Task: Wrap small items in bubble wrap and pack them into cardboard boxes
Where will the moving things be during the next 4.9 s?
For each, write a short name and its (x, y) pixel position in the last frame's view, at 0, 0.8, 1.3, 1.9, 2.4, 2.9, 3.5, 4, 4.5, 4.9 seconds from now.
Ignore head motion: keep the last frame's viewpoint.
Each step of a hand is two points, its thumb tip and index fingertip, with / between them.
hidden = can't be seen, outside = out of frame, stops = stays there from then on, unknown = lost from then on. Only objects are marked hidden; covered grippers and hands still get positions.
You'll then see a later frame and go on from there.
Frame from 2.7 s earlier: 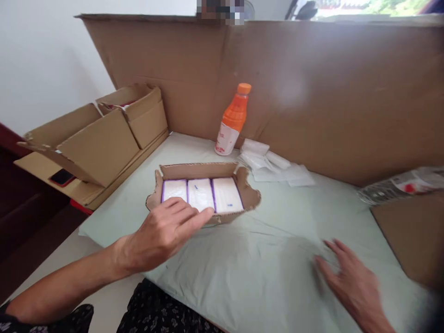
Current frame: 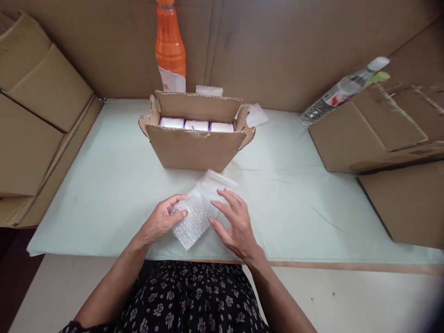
long bubble wrap strip: (200, 209) (189, 207) (177, 194) (183, 195) (164, 199) (184, 205) (167, 198) (178, 211) (209, 108) (199, 119)
left hand: (189, 212)/(189, 200) (161, 202)/(151, 178) (148, 211)/(146, 197) (184, 214)/(182, 199) (187, 208)/(181, 191) (181, 202)/(181, 185) (176, 200)/(180, 195) (171, 204)/(171, 205) (157, 106)/(153, 97) (173, 130)/(177, 125)
right hand: (214, 214)/(212, 201) (226, 201)/(229, 183) (252, 204)/(256, 194) (234, 209)/(243, 190) (211, 207)/(205, 201) (215, 204)/(208, 197) (199, 198)/(194, 192) (208, 201)/(213, 203) (233, 102)/(247, 93) (226, 131)/(228, 126)

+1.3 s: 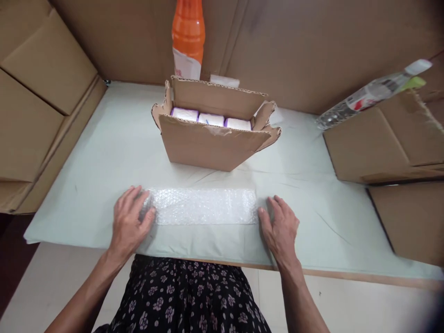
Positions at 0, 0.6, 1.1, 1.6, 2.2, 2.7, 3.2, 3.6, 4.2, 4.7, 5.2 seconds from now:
cardboard box with purple-edged white packs: (212, 131) (212, 131) (212, 131) (212, 131) (212, 131) (212, 131) (212, 131) (212, 131) (212, 131) (206, 128) (315, 183)
long bubble wrap strip: (203, 205) (232, 223) (191, 213) (211, 219) (186, 205) (198, 222) (237, 101) (222, 112) (221, 113) (212, 106) hidden
left hand: (152, 207)/(150, 192) (192, 214)/(189, 197) (194, 206)/(187, 188) (188, 200)/(188, 182) (182, 196)/(186, 191) (176, 201)/(176, 202) (176, 93)/(173, 80) (186, 122)/(191, 117) (197, 107)/(201, 108) (169, 144)/(162, 129) (242, 187)/(248, 170)
right hand: (261, 207)/(264, 197) (244, 212)/(255, 193) (219, 208)/(213, 201) (224, 206)/(217, 197) (207, 197)/(201, 190) (215, 201)/(220, 203) (272, 95)/(289, 85) (244, 127)/(247, 122) (243, 109)/(236, 115) (229, 148)/(234, 140) (314, 216)/(324, 221)

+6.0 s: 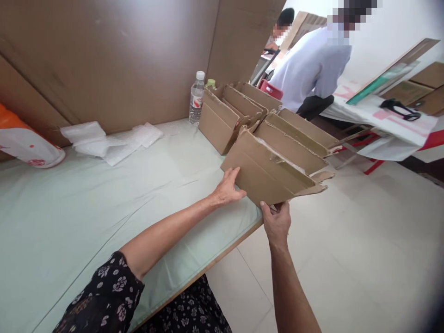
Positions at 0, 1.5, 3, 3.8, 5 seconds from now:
cardboard box with purple-edged white packs: (271, 171) (212, 166) stops
narrow bubble wrap strip: (147, 135) hidden (91, 138) (47, 148) (79, 140)
wide bubble wrap sheet: (121, 151) (121, 151) (85, 160) (49, 172) (49, 172)
left hand: (246, 193)/(240, 167) (85, 227)/(93, 217) (64, 232)/(71, 220) unknown

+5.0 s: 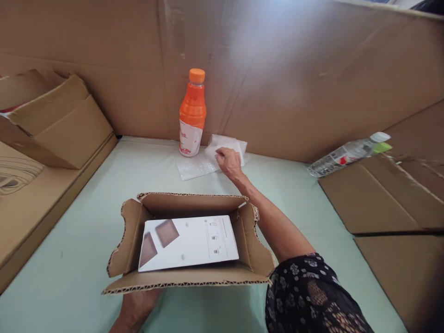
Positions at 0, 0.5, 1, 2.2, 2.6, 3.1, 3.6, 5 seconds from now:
cardboard box with white product carton: (189, 245) (185, 243) hidden (165, 193) (164, 202) stops
narrow bubble wrap strip: (223, 153) (227, 153) (266, 214) (259, 219) stops
wide bubble wrap sheet: (196, 167) (196, 167) (196, 167) (233, 149) (285, 156) (281, 257) (224, 268) (228, 269)
right hand: (216, 156)/(214, 153) (244, 150)/(245, 151) (289, 201)/(289, 204) (253, 143)/(247, 142) (346, 150)/(339, 152) (366, 248)/(356, 245) (296, 327)/(279, 290) (172, 212)/(194, 199)

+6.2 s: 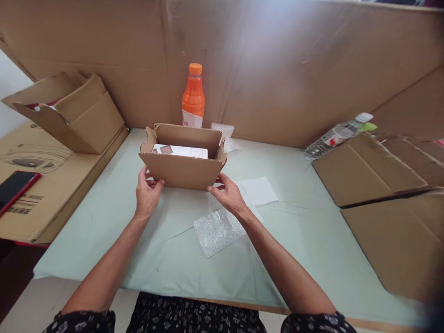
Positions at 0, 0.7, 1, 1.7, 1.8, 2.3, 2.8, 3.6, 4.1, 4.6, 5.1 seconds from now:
cardboard box with white product carton: (184, 160) (183, 141) stops
narrow bubble wrap strip: (257, 191) (257, 191) (252, 188) (273, 185) (270, 180) (260, 185) (264, 192) (251, 183) (258, 182) stops
wide bubble wrap sheet: (222, 229) (222, 229) (231, 226) (217, 233) (218, 231) (218, 237) (213, 242) (208, 244) (221, 268) (238, 217) (231, 209)
left hand: (162, 180)/(148, 165) (185, 224)/(182, 213) (198, 229)/(199, 229) (187, 235)/(187, 225) (188, 236)/(187, 225) (191, 238)/(186, 237) (189, 247)/(183, 249) (188, 248)/(184, 232) (209, 253)/(206, 234) (213, 224)/(207, 208) (216, 217)/(209, 203)
right hand: (209, 186)/(209, 172) (260, 188)/(256, 182) (249, 195)/(246, 191) (294, 166)/(296, 170) (295, 159)/(297, 166) (271, 180)/(274, 181) (275, 187)/(279, 190) (270, 175)/(273, 170) (249, 248)/(229, 247) (257, 202)/(258, 197) (246, 198)/(244, 189)

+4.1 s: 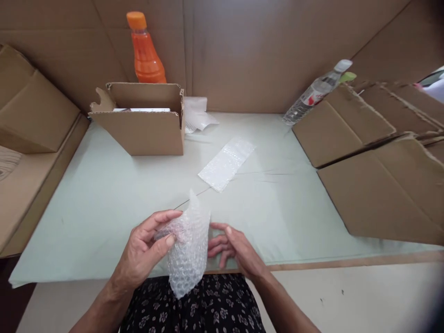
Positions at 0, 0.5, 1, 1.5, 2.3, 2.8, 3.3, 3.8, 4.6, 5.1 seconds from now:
narrow bubble wrap strip: (226, 164) (226, 164) (226, 164) (226, 164) (237, 159) (232, 157) (222, 172) (223, 171) (216, 182) (211, 201)
wide bubble wrap sheet: (187, 245) (206, 192) (204, 186) (207, 187) (223, 175) (216, 172) (218, 192) (216, 189) (213, 195) (208, 207)
left hand: (175, 233)/(177, 215) (185, 204)/(182, 189) (191, 196)/(187, 183) (192, 197)/(189, 185) (217, 155)/(212, 157) (197, 181)/(205, 167) (207, 197)/(213, 179) (209, 192)/(210, 176) (205, 192)/(206, 178) (206, 214)/(203, 200)
right hand: (223, 221)/(208, 222) (229, 174)/(232, 169) (223, 173)/(221, 164) (229, 167)/(225, 164) (238, 175)/(233, 172) (222, 181)/(215, 180) (232, 197)/(226, 189) (223, 198)/(217, 191) (220, 205)/(216, 195) (214, 212)/(210, 208)

